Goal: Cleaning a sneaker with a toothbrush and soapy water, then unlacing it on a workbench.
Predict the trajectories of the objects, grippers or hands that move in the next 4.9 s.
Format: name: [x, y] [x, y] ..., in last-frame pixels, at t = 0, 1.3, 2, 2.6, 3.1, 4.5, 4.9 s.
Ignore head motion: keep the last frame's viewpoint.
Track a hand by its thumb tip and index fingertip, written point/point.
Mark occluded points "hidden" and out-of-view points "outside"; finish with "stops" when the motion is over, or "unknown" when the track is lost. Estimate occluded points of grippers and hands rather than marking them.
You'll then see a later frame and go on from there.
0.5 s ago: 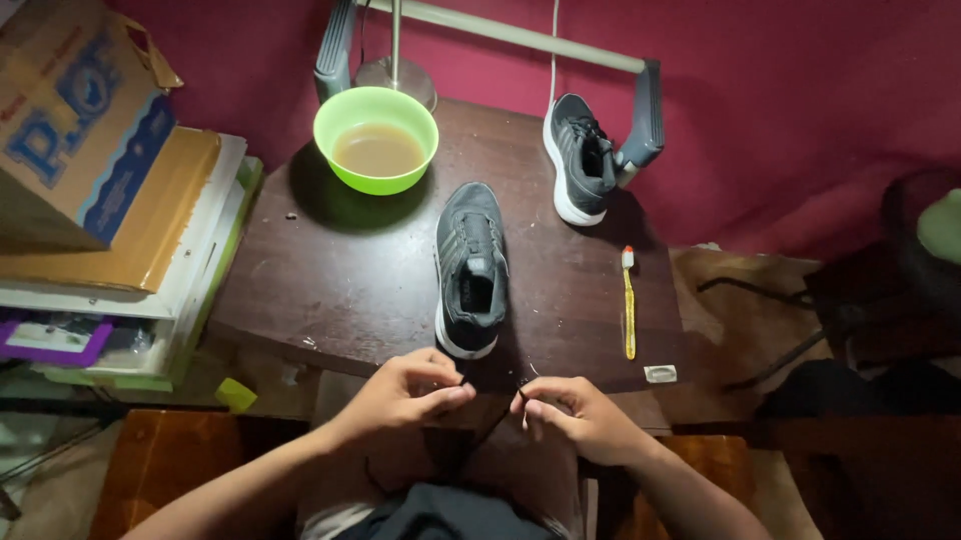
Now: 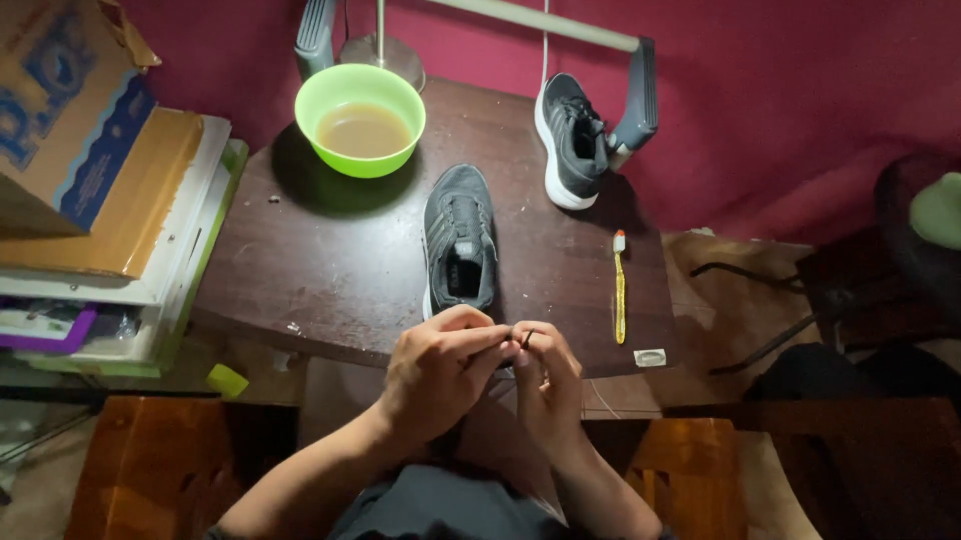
black shoelace: [526, 339] [369, 228] [426, 261] [456, 279] [505, 262] [484, 236] [502, 250]
left hand: [509, 341]/[516, 330] [130, 77]/[151, 67] [207, 169]/[213, 170] [225, 208]/[227, 206] [227, 242]/[234, 238] [331, 508]/[339, 506] outside
right hand: [520, 348]/[511, 347] [571, 401]/[547, 390] [686, 355]/[677, 351] [709, 345]/[698, 346] [771, 295]/[760, 290] [557, 8]/[569, 13] [541, 46]/[524, 29]

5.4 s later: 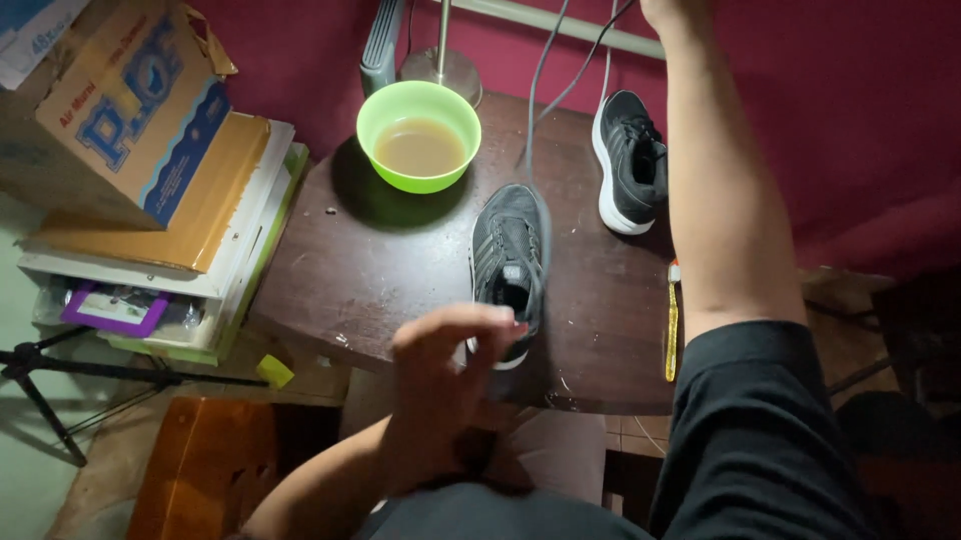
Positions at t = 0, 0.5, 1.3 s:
black shoelace: [539, 206] [507, 173] [512, 185]
left hand: [508, 331]/[509, 329] [519, 302]/[517, 294] [539, 324]/[546, 311]
right hand: [600, 16]/[588, 8] [550, 105]/[545, 101] [548, 314]/[541, 317]

